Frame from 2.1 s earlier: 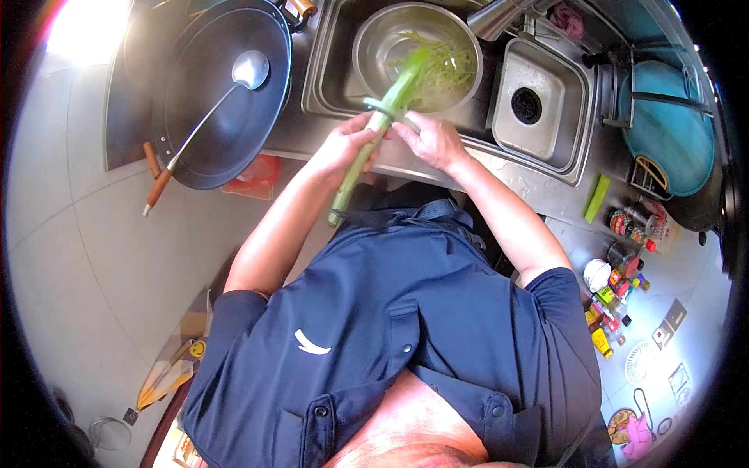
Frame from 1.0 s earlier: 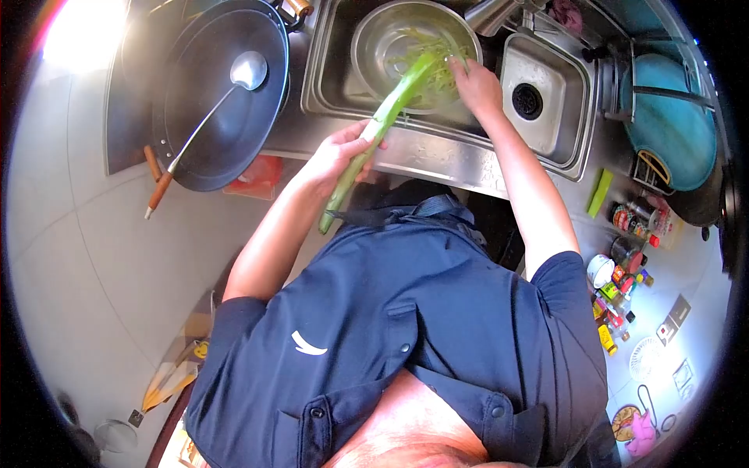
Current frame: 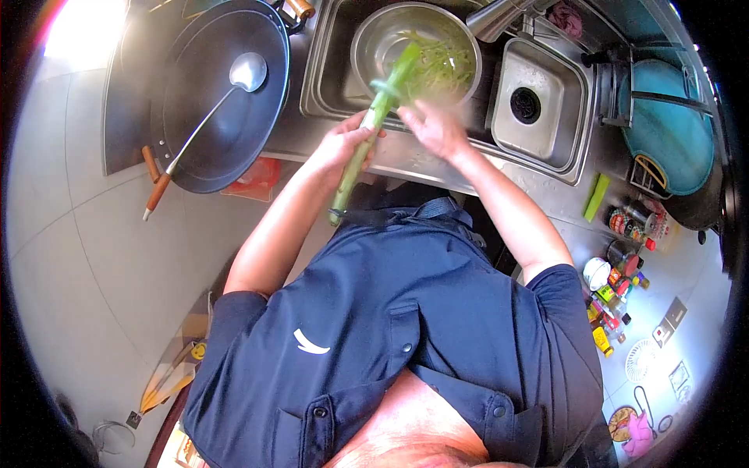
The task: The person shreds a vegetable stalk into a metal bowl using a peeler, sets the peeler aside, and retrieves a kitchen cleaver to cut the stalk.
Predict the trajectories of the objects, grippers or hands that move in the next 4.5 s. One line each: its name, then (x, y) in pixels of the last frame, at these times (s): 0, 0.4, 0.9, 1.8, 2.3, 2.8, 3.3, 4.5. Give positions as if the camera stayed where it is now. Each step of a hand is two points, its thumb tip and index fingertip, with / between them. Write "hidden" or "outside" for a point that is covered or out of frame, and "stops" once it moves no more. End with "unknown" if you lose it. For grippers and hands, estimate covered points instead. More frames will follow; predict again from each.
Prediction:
pale green vegetable peeler: (398, 98) (449, 65) (389, 117) (402, 95) (421, 70) (392, 112) (430, 68) (456, 69)
left hand: (375, 126)/(383, 122) (370, 136)/(380, 136) (384, 135)/(386, 119) (383, 131)/(382, 119) (371, 121)/(379, 119) (372, 118)/(386, 116) (368, 124)/(381, 121) (382, 141)/(383, 125)
right hand: (399, 112)/(412, 111) (436, 71)/(445, 79) (391, 129)/(394, 120) (404, 109)/(411, 109) (419, 88)/(432, 94) (395, 125)/(403, 117) (425, 85)/(435, 87) (449, 72)/(458, 77)

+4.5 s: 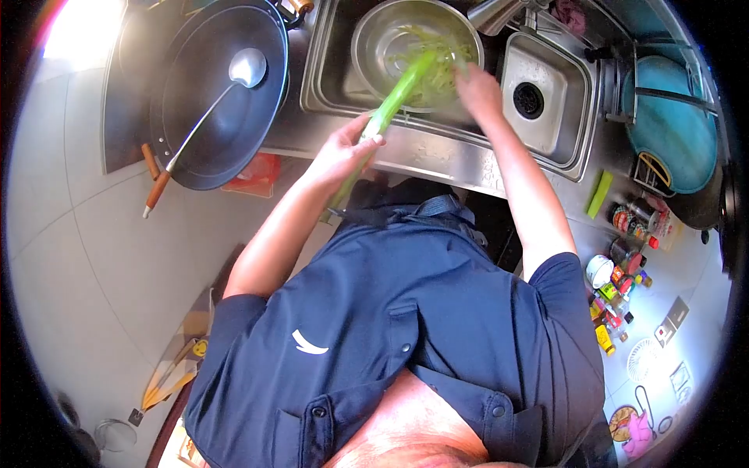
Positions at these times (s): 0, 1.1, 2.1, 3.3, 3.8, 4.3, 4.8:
long green celtuce stalk: (377, 128) (359, 123) (374, 132) (368, 126) (370, 122) (363, 108) (369, 95)
pale green vegetable peeler: (459, 63) (459, 59) (449, 63) (445, 64) (403, 83) (407, 98) (403, 107)
left hand: (384, 136)/(385, 119) (366, 127)/(369, 114) (373, 136)/(386, 125) (360, 126)/(377, 121) (366, 121)/(382, 112) (372, 106)/(379, 95) (389, 106)/(387, 83)
right hand: (452, 67)/(461, 71) (453, 70)/(458, 58) (444, 70)/(453, 71) (442, 73)/(428, 77) (406, 99)/(408, 94) (408, 102)/(418, 87) (398, 114)/(406, 103)

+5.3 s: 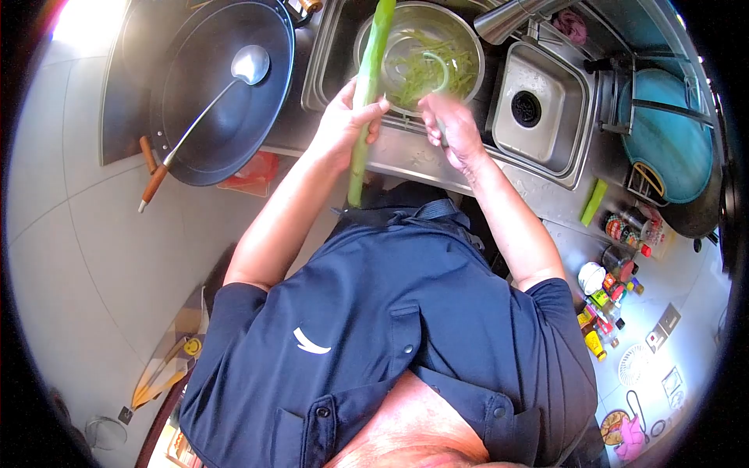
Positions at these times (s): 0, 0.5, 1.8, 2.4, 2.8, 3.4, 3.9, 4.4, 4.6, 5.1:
long green celtuce stalk: (366, 94) (381, 102) (374, 121) (372, 122) (377, 114) (372, 120) (369, 129) (367, 131) (371, 129) (366, 131)
pale green vegetable peeler: (441, 89) (439, 83) (416, 79) (471, 49) (391, 111) (396, 102) (466, 54) (433, 70) (404, 97) (458, 64)
left hand: (389, 104)/(381, 87) (401, 118)/(395, 85) (374, 119)/(385, 108) (370, 122)/(382, 110) (383, 120)/(386, 106) (380, 125)/(378, 107) (376, 135)/(373, 118) (362, 121)/(378, 122) stops
right hand: (430, 97)/(420, 105) (416, 98)/(416, 99) (419, 94)/(421, 89) (467, 55)/(472, 64) (392, 124)/(399, 115) (399, 116)/(408, 113) (457, 59)/(467, 70) (428, 83)/(434, 81) (404, 108)/(408, 99) (451, 69)/(457, 69)

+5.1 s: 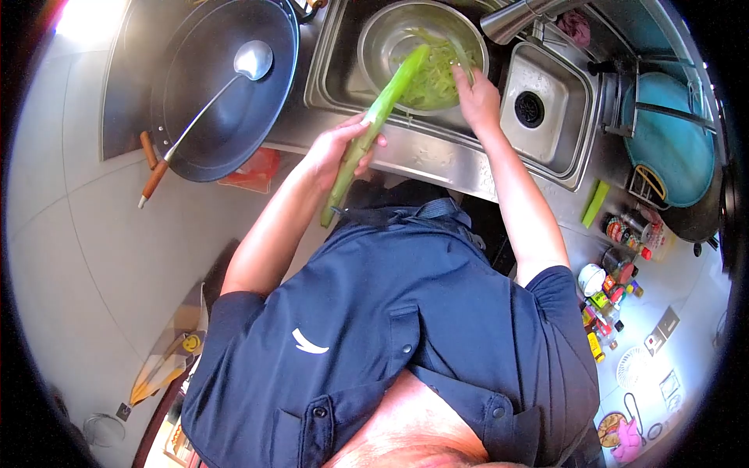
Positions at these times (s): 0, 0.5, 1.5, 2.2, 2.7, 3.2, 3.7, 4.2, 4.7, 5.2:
long green celtuce stalk: (370, 129) (379, 118) (378, 116) (377, 119) (371, 124) (398, 75) (414, 77) (410, 143) (411, 118) (395, 114)
pale green vegetable peeler: (463, 63) (464, 63) (399, 110) (405, 97) (471, 55) (439, 89) (480, 88) (450, 78) (477, 54) (423, 87)
left hand: (367, 122)/(383, 118) (389, 123)/(385, 94) (384, 113)/(391, 104) (385, 115)/(385, 106) (377, 123)/(374, 111) (404, 83)/(397, 61) (409, 100)/(432, 66) (417, 156)/(416, 155) (404, 141)/(410, 134) (396, 117)/(403, 122)
right hand: (456, 68)/(462, 68) (445, 66)/(442, 73) (398, 125)/(400, 118) (406, 110)/(414, 107) (466, 59)/(471, 66) (415, 108)/(415, 102) (463, 116)/(470, 97) (458, 98)/(453, 77) (471, 75)/(466, 59) (428, 106)/(430, 94)

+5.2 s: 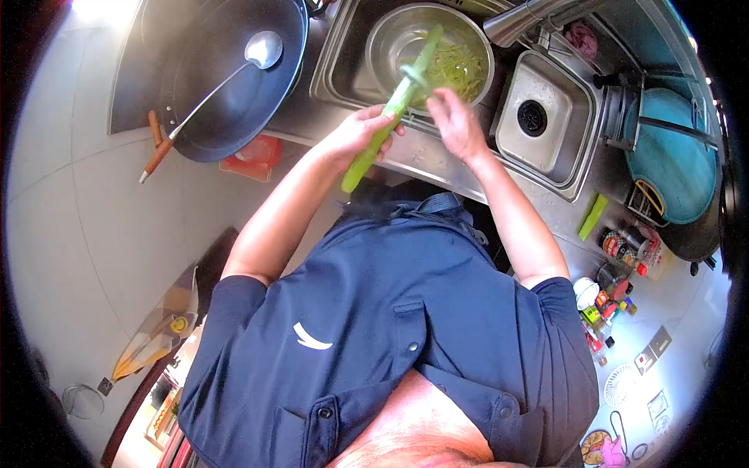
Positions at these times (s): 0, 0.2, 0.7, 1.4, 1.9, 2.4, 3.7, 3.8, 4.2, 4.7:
long green celtuce stalk: (394, 109) (392, 108) (392, 113) (383, 109) (382, 107) (386, 110) (375, 118) stops
pale green vegetable peeler: (424, 85) (407, 101) (410, 95) (456, 64) (440, 72) (407, 102) (466, 51) (429, 62) (401, 92) (462, 55)
left hand: (395, 112)/(402, 118) (393, 111)/(400, 115) (393, 125)/(400, 117) (383, 113)/(393, 105) (386, 110)/(393, 98) (393, 122)/(399, 103) (374, 134)/(383, 113) (373, 127)/(382, 108) (379, 131)/(386, 107) (369, 130)/(381, 112)
right hand: (427, 103)/(431, 93) (414, 118)/(418, 112) (417, 108)/(421, 108) (455, 80)/(465, 74) (435, 84)/(449, 74) (410, 112)/(415, 104) (462, 53)/(469, 58) (428, 77)/(434, 81) (406, 103)/(414, 105) (454, 61)/(465, 64)

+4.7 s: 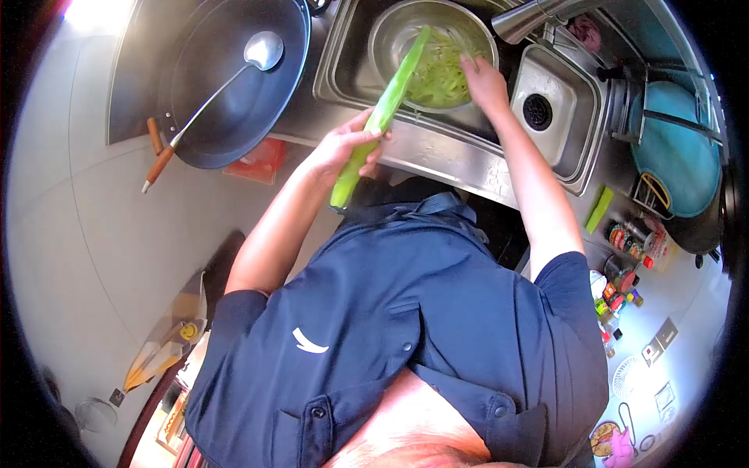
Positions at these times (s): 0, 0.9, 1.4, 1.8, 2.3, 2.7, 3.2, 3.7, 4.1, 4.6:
long green celtuce stalk: (383, 116) (387, 119) (387, 111) (380, 120) (382, 108) (385, 120) (387, 117) (381, 110) (384, 120) (400, 120)
pale green vegetable peeler: (468, 50) (453, 59) (401, 108) (470, 50) (393, 114) (454, 59) (428, 66) (396, 102) (427, 70) (454, 48)
left hand: (379, 131)/(389, 112) (393, 137)/(400, 116) (392, 130)/(398, 116) (384, 136)/(392, 122) (387, 125)/(394, 109) (385, 143)/(398, 116) (394, 133)/(401, 107) (388, 125)/(396, 109) (390, 142)/(403, 106) (400, 130)/(408, 114)
right hand: (460, 57)/(471, 60) (450, 71)/(454, 74) (410, 123)/(416, 123) (465, 59)/(469, 66) (398, 130)/(405, 126) (444, 64)/(452, 70) (416, 76)/(412, 97) (404, 119)/(408, 121) (429, 82)/(430, 93) (451, 50)/(441, 57)

